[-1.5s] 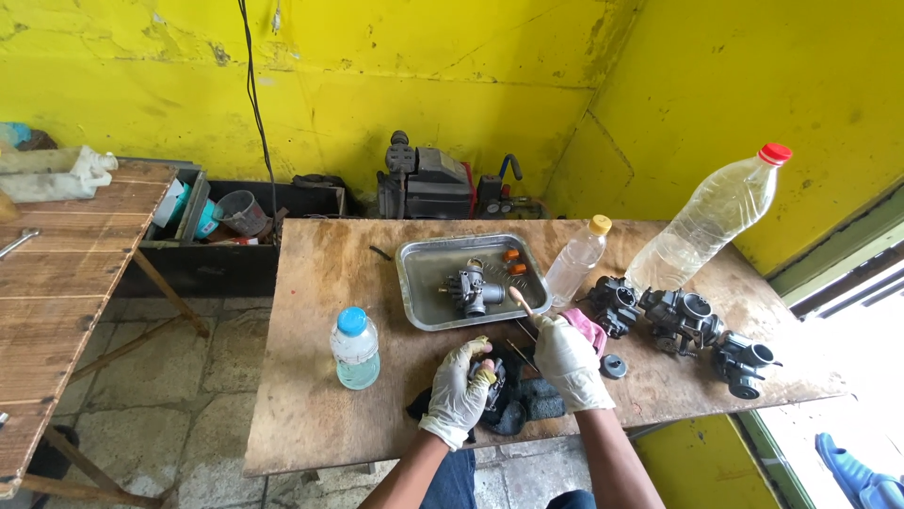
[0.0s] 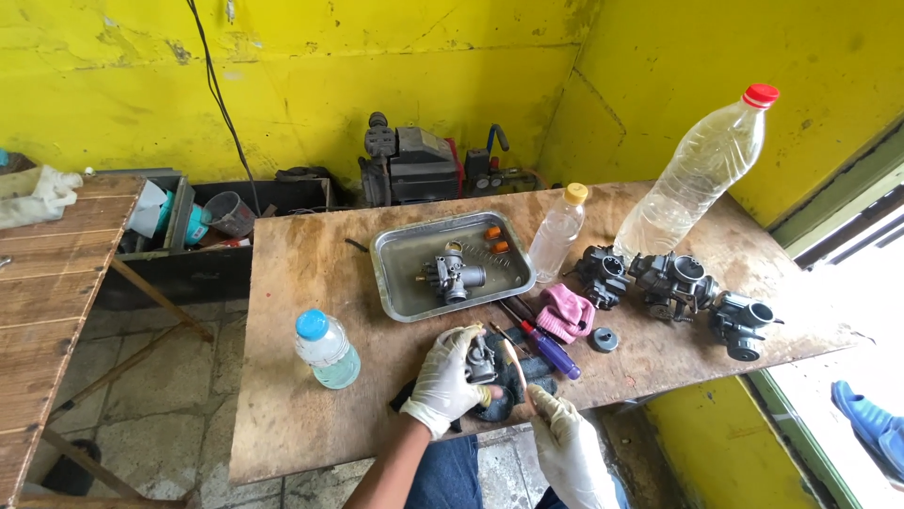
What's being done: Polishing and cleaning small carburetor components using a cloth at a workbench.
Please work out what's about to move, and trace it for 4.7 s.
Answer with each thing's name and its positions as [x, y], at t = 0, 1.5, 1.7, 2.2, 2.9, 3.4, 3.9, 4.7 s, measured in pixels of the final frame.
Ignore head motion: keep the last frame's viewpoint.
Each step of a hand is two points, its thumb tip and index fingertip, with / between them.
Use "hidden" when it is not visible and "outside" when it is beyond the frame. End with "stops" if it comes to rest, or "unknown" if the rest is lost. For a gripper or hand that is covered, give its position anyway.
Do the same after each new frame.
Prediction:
pale pink toothbrush: [518, 373] [496, 359] [500, 363] [497, 357] [502, 361] [503, 371] [505, 393] [507, 392]
left hand: [502, 396]/[482, 330] [485, 388]/[481, 329] stops
right hand: [531, 414]/[530, 388] [508, 398]/[504, 370] [512, 405]/[505, 380] [512, 403]/[507, 378] [515, 401]/[512, 373] [510, 408]/[511, 386] [507, 446]/[509, 415] [508, 445]/[514, 411]

